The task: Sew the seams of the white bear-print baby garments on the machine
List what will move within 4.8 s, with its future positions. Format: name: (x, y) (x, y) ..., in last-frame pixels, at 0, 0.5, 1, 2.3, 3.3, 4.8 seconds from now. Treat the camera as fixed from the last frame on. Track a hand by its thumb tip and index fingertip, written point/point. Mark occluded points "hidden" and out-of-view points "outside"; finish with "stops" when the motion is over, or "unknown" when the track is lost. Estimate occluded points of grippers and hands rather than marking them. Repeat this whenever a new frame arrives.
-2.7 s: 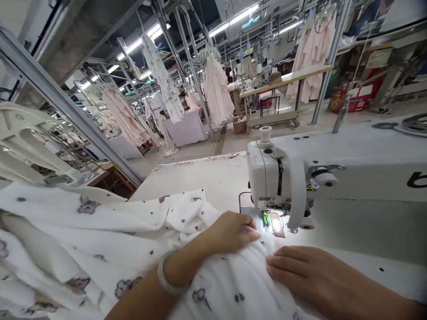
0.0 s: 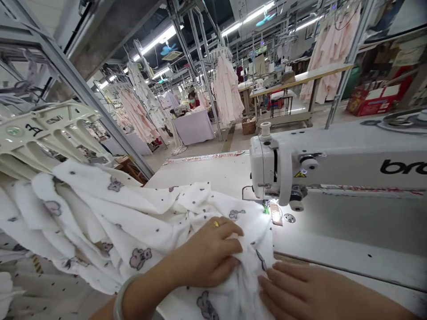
white bear-print baby garment: (173, 222) (179, 224) (178, 220) (181, 216) stops
left hand: (234, 259)/(238, 261) (261, 274)/(275, 255) (265, 258)/(274, 243) (257, 221)/(249, 221) (260, 248)/(271, 242) (260, 235)/(268, 226)
right hand: (279, 312)/(269, 304) (286, 289)/(293, 315) unknown

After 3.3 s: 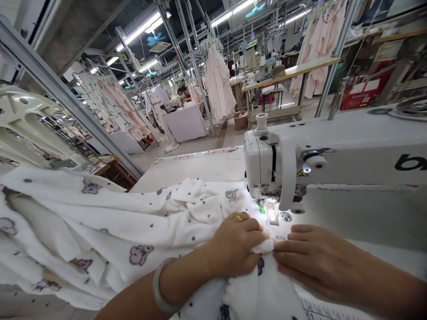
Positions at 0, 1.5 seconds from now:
left hand: (257, 252)/(268, 244) (256, 236)/(264, 227)
right hand: (279, 258)/(274, 266) (278, 230)/(263, 219)

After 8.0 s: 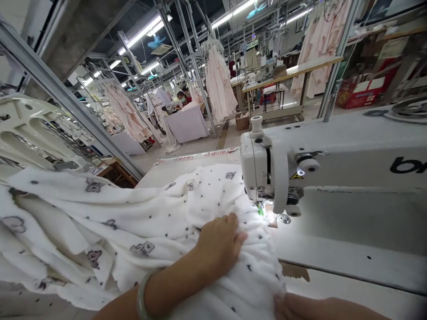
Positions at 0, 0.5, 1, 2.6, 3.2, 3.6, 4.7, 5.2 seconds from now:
white bear-print baby garment: (177, 227) (176, 225) (173, 215) (180, 206) (177, 208) stops
left hand: (239, 232)/(236, 230) (236, 233)/(256, 226) (237, 211)/(254, 207) (241, 204)/(251, 206) (244, 215)/(252, 213) (266, 253)/(260, 231) (267, 238)/(259, 228) (259, 232)/(261, 235)

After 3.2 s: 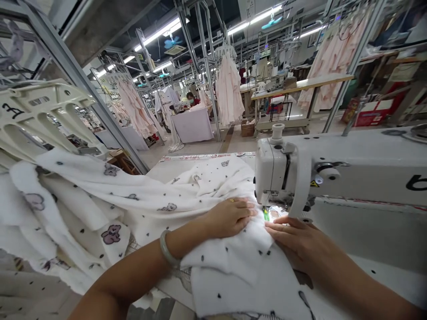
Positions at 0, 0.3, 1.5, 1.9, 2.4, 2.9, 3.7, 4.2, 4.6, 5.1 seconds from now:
left hand: (250, 218)/(257, 217) (270, 256)/(265, 235) (271, 243)/(263, 232) (264, 236)/(265, 239) (260, 236)/(266, 235) (256, 227)/(262, 228) (275, 253)/(264, 252) (268, 245)/(262, 243) (253, 232)/(266, 227) (262, 235)/(262, 234)
right hand: (274, 238)/(263, 238) (283, 231)/(278, 232) (284, 249)/(277, 253) (284, 250)/(290, 263) (284, 237)/(275, 237) unknown

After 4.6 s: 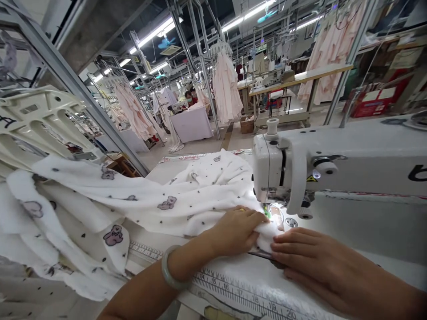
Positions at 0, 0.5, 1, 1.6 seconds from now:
left hand: (254, 231)/(267, 224) (264, 233)/(263, 232) (261, 229)/(264, 229) (262, 235)/(263, 237)
right hand: (288, 269)/(269, 260) (283, 270)/(265, 259) (285, 241)/(276, 244) (284, 243)/(271, 243)

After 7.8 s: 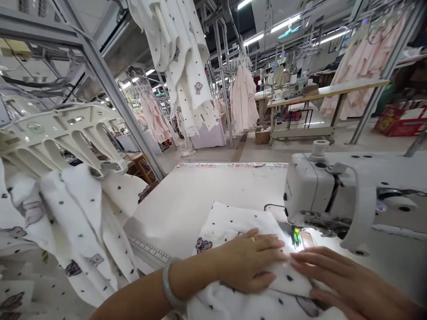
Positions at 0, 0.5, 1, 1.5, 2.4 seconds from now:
white bear-print baby garment: (240, 289) (242, 280) (245, 276) (245, 270) (247, 274)
left hand: (277, 279)/(288, 260) (282, 262)/(300, 259) (282, 254)/(299, 253) (280, 245)/(295, 248) (286, 252)/(299, 257)

